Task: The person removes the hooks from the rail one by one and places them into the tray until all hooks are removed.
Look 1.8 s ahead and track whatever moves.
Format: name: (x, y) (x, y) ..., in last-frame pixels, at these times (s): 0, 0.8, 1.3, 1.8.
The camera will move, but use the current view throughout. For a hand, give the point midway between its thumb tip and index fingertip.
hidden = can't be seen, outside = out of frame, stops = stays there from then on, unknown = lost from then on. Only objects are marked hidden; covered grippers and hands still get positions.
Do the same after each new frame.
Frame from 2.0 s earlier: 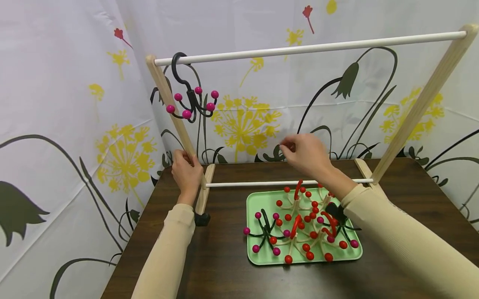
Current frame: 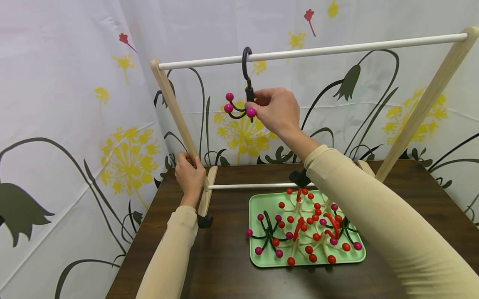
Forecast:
black hook with pink ball tips: (250, 97) (262, 144) (268, 192) (270, 204)
right hand: (239, 101) (249, 147) (256, 191) (260, 201)

